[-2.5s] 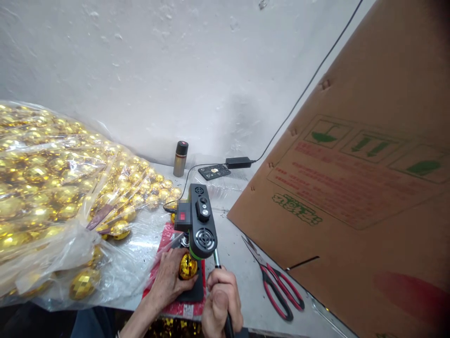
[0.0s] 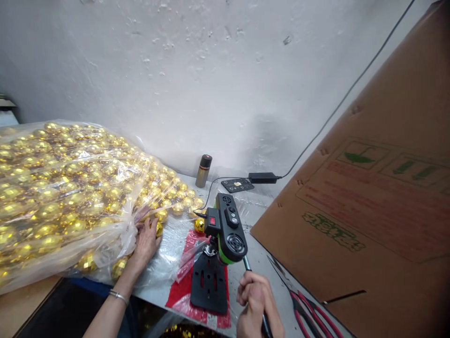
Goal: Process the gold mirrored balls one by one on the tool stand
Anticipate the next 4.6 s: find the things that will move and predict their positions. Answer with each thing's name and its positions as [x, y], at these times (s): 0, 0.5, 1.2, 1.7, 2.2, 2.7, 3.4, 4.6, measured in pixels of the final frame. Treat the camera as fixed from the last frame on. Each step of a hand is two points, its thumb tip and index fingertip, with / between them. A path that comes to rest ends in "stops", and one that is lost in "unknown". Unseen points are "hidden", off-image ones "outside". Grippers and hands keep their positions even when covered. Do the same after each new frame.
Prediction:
gold mirrored ball: [156, 228] [169, 239] [199, 265] [208, 273] [214, 273] [214, 273] [213, 272] [215, 275]
drill press lever with black grip: [257, 300] [261, 300] [263, 300] [262, 303] [262, 303] [252, 307] [251, 308] [240, 309]
right hand: [251, 283]/[237, 300] [256, 279]/[240, 298] [258, 278]/[243, 300] [256, 281]/[240, 296] [256, 282]/[240, 296] [248, 294]/[232, 304] [246, 298]/[231, 306] [241, 299]/[226, 303]

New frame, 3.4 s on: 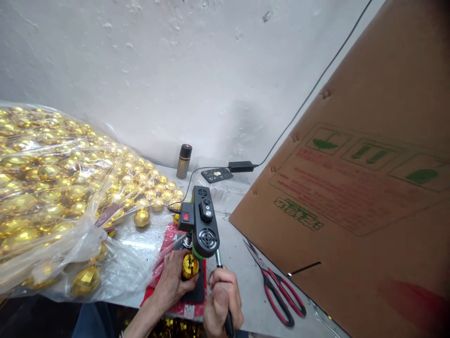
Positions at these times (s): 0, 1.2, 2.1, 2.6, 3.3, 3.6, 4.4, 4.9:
gold mirrored ball: [189, 266] [190, 270] [185, 332] hidden hidden hidden hidden hidden
gold mirrored ball: [142, 219] [142, 219] [142, 219] [150, 227] [175, 261] [181, 263] [192, 267] [191, 267]
drill press lever with black grip: [224, 296] [214, 299] [227, 288] [228, 289] [233, 288] [233, 291] [233, 293] [223, 295]
left hand: [190, 275]/[191, 259] [192, 270]/[190, 255] [144, 232]/[142, 227] [155, 227]/[151, 219] [180, 250]/[177, 246] unknown
right hand: [219, 287]/[206, 296] [215, 289]/[202, 294] [220, 273]/[210, 288] [223, 273]/[212, 291] [228, 263]/[213, 286] [228, 269]/[213, 286] [229, 272]/[212, 287] [218, 284]/[204, 294]

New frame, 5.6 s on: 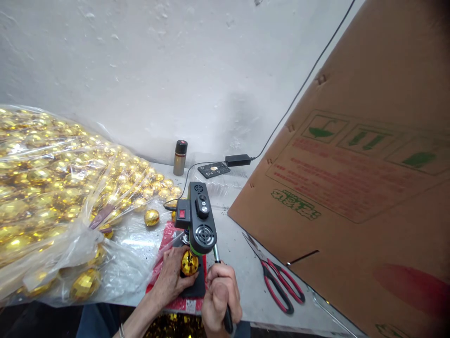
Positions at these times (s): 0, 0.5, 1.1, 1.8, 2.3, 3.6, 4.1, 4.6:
gold mirrored ball: [189, 263] [189, 264] [186, 264] [171, 325] hidden hidden hidden hidden
gold mirrored ball: [152, 218] [152, 218] [152, 218] [152, 218] [159, 229] [189, 262] stops
drill press lever with black grip: [223, 291] [223, 291] [210, 285] [229, 285] [230, 286] [233, 288] [224, 291] [224, 291]
left hand: [191, 272]/[190, 257] [191, 272]/[191, 255] [192, 273]/[192, 256] [159, 229]/[153, 223] [167, 223]/[162, 219] [194, 268]/[193, 251] stops
right hand: [221, 281]/[206, 295] [221, 282]/[207, 293] [209, 287]/[199, 290] [224, 268]/[207, 285] [227, 267]/[212, 291] [228, 264]/[213, 284] [222, 276]/[208, 293] [220, 279]/[205, 288]

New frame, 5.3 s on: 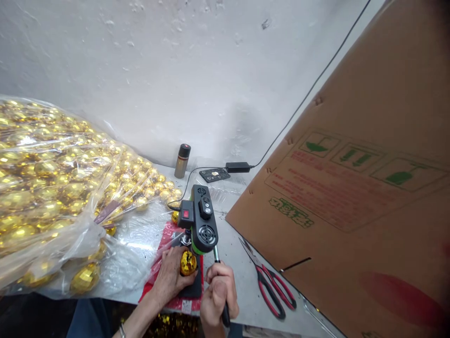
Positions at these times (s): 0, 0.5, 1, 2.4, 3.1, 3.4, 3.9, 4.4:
gold mirrored ball: [175, 217] [175, 217] [175, 217] [168, 224] [183, 259] [187, 262] stops
drill press lever with black grip: [221, 289] [222, 288] [216, 289] [232, 282] [234, 283] [232, 283] [226, 286] [223, 289]
left hand: [189, 271]/[189, 254] [190, 270]/[190, 253] [192, 271]/[191, 254] [177, 216]/[174, 215] [183, 263]/[180, 246] [187, 272]/[189, 251] [191, 269]/[190, 253] [191, 271]/[191, 253]
right hand: [218, 280]/[204, 289] [218, 278]/[205, 288] [215, 284]/[202, 291] [230, 261]/[215, 284] [230, 258]/[215, 280] [229, 261]/[213, 279] [224, 272]/[209, 290] [220, 280]/[204, 289]

